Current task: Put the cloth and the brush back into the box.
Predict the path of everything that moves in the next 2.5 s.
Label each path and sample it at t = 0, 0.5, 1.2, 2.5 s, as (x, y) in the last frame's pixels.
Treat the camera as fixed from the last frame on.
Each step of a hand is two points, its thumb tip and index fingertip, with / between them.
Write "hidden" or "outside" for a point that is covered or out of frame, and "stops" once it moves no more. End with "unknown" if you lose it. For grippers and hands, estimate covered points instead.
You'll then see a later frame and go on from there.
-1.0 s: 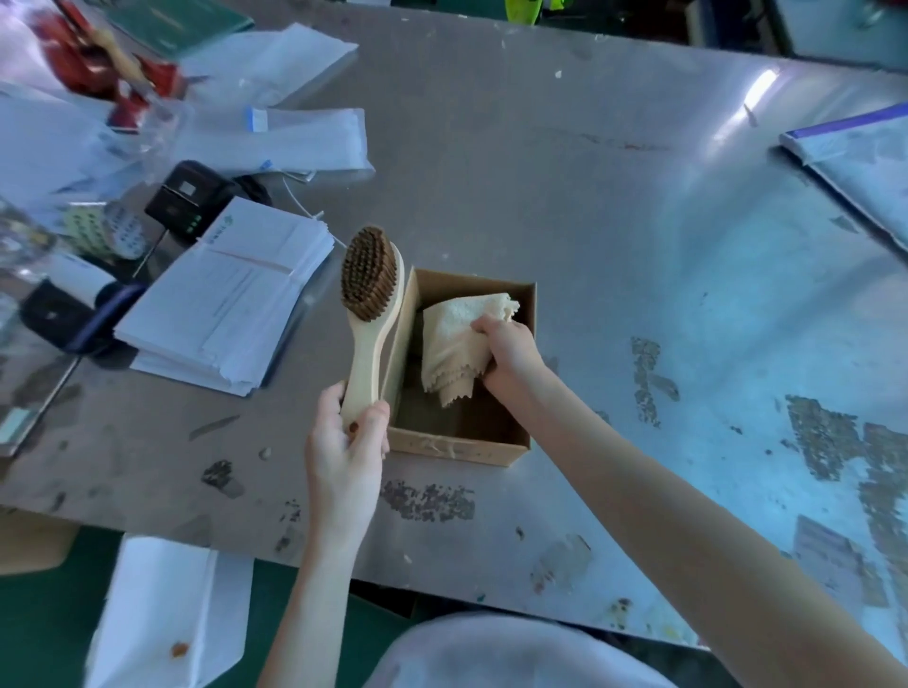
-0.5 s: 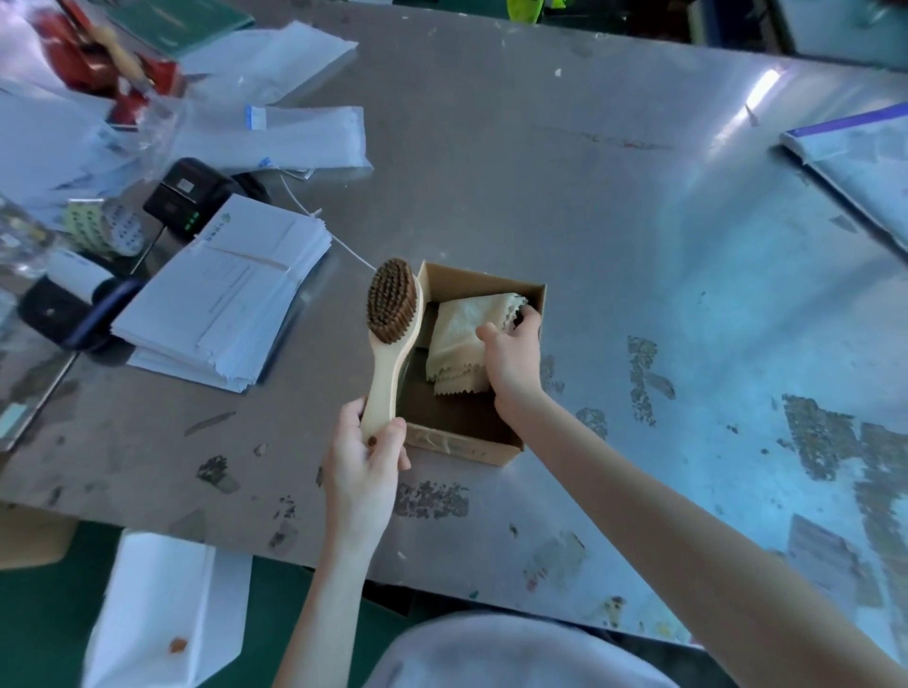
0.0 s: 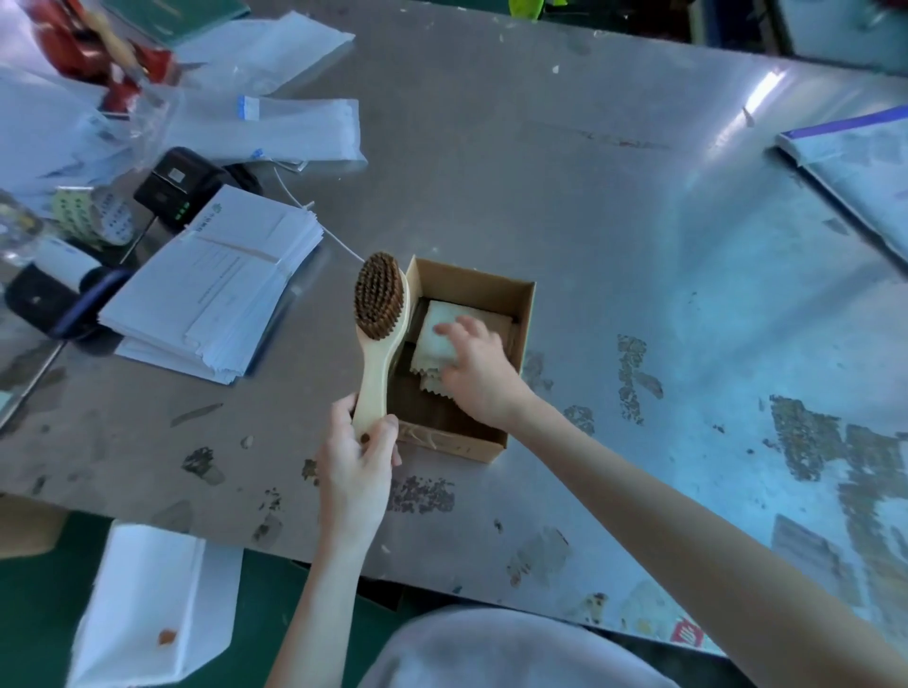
wooden brush with brown bristles: (377, 348) (383, 351) (429, 344) (424, 356)
folded beige cloth: (454, 345) (465, 339) (473, 354) (473, 354)
left hand: (389, 416)/(383, 397) (391, 422)/(379, 398) (411, 397)/(398, 368) (416, 394)/(398, 387)
right hand: (453, 366)/(440, 321) (454, 371)/(417, 336) (512, 327)/(519, 286) (503, 375)/(502, 323)

